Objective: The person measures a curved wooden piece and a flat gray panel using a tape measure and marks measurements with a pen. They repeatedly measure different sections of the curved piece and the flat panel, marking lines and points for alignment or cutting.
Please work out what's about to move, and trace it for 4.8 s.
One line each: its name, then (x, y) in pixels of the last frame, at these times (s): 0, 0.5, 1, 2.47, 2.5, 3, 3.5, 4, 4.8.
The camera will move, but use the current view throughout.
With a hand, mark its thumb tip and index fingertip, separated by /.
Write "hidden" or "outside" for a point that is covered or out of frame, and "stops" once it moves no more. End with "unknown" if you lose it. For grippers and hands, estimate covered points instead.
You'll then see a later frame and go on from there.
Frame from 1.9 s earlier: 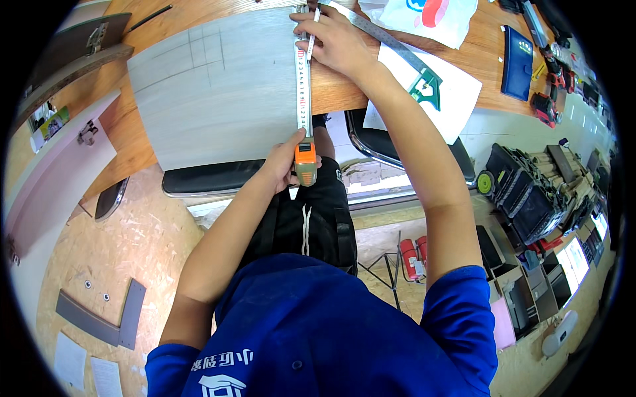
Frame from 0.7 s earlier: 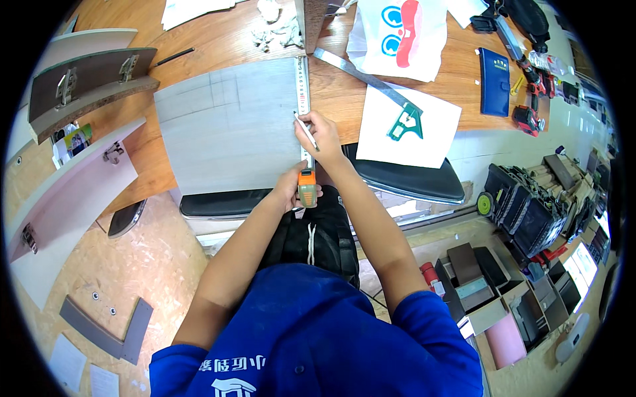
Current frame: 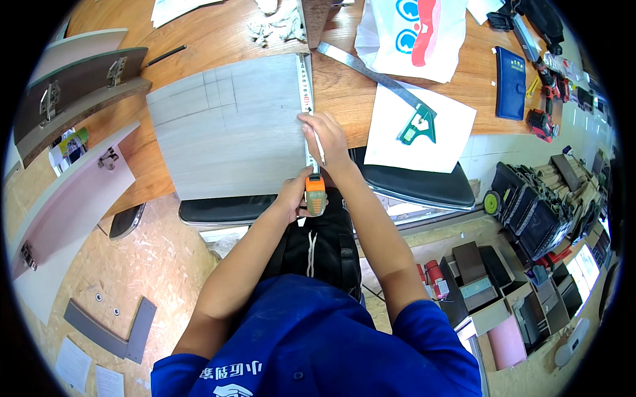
orange tape measure: (315, 193) (316, 193) (311, 193) (300, 193) (299, 193) (297, 196) (299, 196) (303, 199) (306, 197)
white pen: (317, 142) (307, 104) (306, 100) (298, 88) stops
left hand: (310, 165)/(319, 183) (310, 166)/(317, 183) (306, 166)/(316, 185) (296, 167)/(309, 183) (295, 167)/(308, 183) (296, 168)/(306, 186) (298, 168)/(304, 185) (302, 169)/(304, 181) (302, 167)/(290, 178)
right hand: (304, 126)/(302, 118) (300, 101)/(293, 86) (302, 92)/(295, 78) (286, 89)/(282, 68) stops

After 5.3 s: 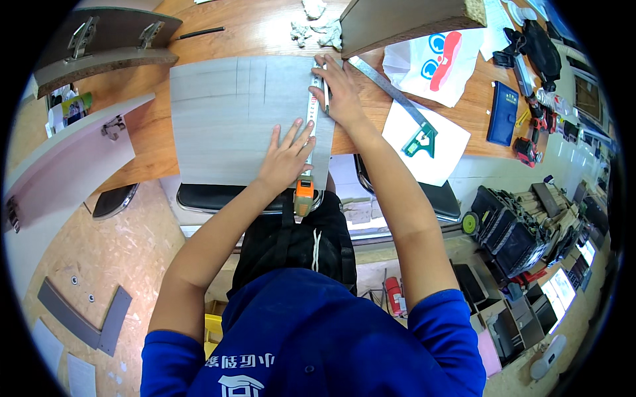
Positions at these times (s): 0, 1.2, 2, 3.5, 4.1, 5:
white pen: (326, 88) (332, 101) (332, 97) (328, 93) (343, 105) (338, 136)
left hand: (308, 170)/(313, 140) (306, 163)/(317, 135) (309, 165)/(318, 136) (315, 99)/(317, 61) (315, 95)/(322, 58) (313, 94)/(314, 61)
right hand: (311, 89)/(314, 72) (319, 97)/(319, 79) (324, 93)/(319, 75) (317, 92)/(317, 73) (328, 99)/(331, 84) (321, 128)/(327, 124)

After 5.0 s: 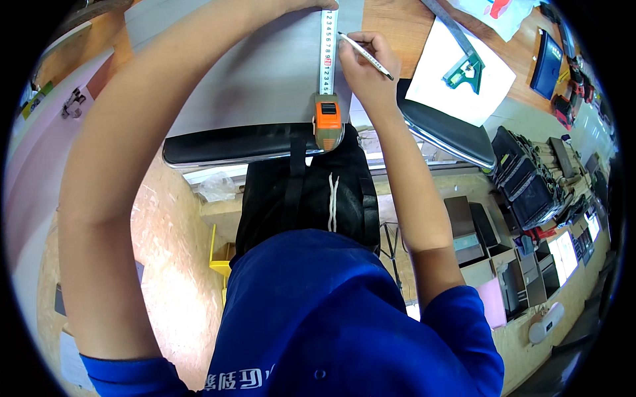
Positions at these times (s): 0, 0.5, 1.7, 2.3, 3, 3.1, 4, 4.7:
white pen: (365, 56) (336, 60) (333, 54) (330, 47) (329, 45) (330, 47) stops
right hand: (341, 45)/(348, 41) (321, 44)/(334, 44) (318, 38)/(331, 39) (317, 31)/(328, 32) (315, 31)/(326, 33) stops

